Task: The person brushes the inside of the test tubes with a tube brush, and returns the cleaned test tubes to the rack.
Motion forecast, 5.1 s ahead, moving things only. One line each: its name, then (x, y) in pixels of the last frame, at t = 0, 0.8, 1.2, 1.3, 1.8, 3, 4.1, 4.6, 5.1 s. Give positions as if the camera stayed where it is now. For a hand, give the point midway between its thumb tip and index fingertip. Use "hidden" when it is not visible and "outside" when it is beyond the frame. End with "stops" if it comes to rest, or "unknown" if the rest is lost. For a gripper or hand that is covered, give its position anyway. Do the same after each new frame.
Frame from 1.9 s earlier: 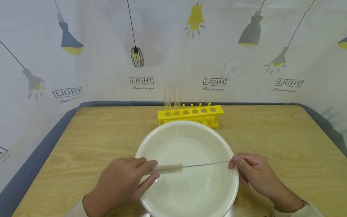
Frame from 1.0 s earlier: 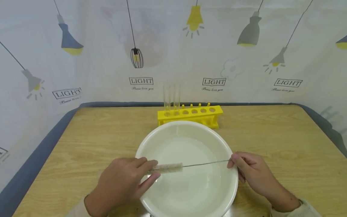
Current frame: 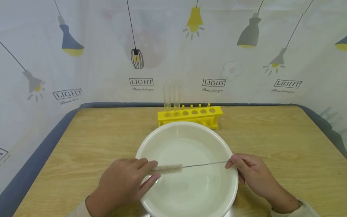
clear glass test tube: (138, 172) (139, 172) (138, 172) (139, 172) (138, 172) (140, 172) (142, 174) (150, 172) (155, 174)
wire-handled tube brush: (189, 166) (189, 166) (189, 166) (189, 166) (188, 166) (188, 167) (188, 170) (187, 170) (183, 174)
left hand: (159, 167) (159, 167) (159, 167) (159, 167) (159, 167) (160, 168) (161, 171) (169, 169) (172, 171)
right hand: (228, 160) (228, 159) (228, 159) (228, 160) (227, 161) (228, 163) (228, 166) (229, 167) (227, 171)

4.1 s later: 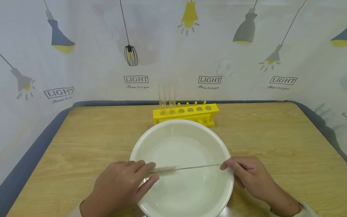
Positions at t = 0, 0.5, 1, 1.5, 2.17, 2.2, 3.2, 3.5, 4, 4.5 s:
clear glass test tube: (137, 174) (145, 172) (150, 174) (156, 177) (159, 176) (159, 176) (160, 177) (159, 176) (151, 171) (146, 167)
wire-handled tube brush: (184, 168) (183, 168) (178, 172) (173, 174) (172, 177) (171, 177) (173, 180) (173, 179) (174, 175) (180, 171)
left hand: (157, 170) (164, 167) (167, 170) (175, 172) (179, 174) (179, 174) (176, 177) (174, 176) (167, 170) (163, 166)
right hand: (223, 163) (225, 164) (222, 169) (219, 172) (215, 181) (215, 181) (225, 190) (224, 189) (227, 187) (227, 178)

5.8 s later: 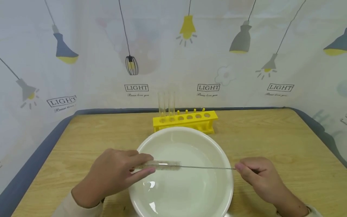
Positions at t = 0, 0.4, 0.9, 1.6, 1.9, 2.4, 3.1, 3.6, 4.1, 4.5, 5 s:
clear glass test tube: (137, 165) (135, 163) (135, 162) (130, 160) (129, 159) (129, 158) (128, 158) (128, 157) (128, 157) (127, 157) (129, 162)
wire-handled tube brush: (191, 167) (193, 165) (197, 163) (200, 160) (201, 159) (203, 158) (202, 157) (204, 157) (207, 156) (207, 157) (202, 162)
left hand: (155, 163) (151, 161) (151, 161) (147, 157) (147, 156) (146, 156) (147, 156) (146, 155) (146, 155) (146, 156) (148, 160)
right hand: (241, 169) (241, 167) (247, 165) (251, 160) (252, 159) (254, 158) (248, 157) (247, 156) (249, 156) (250, 157) (247, 160)

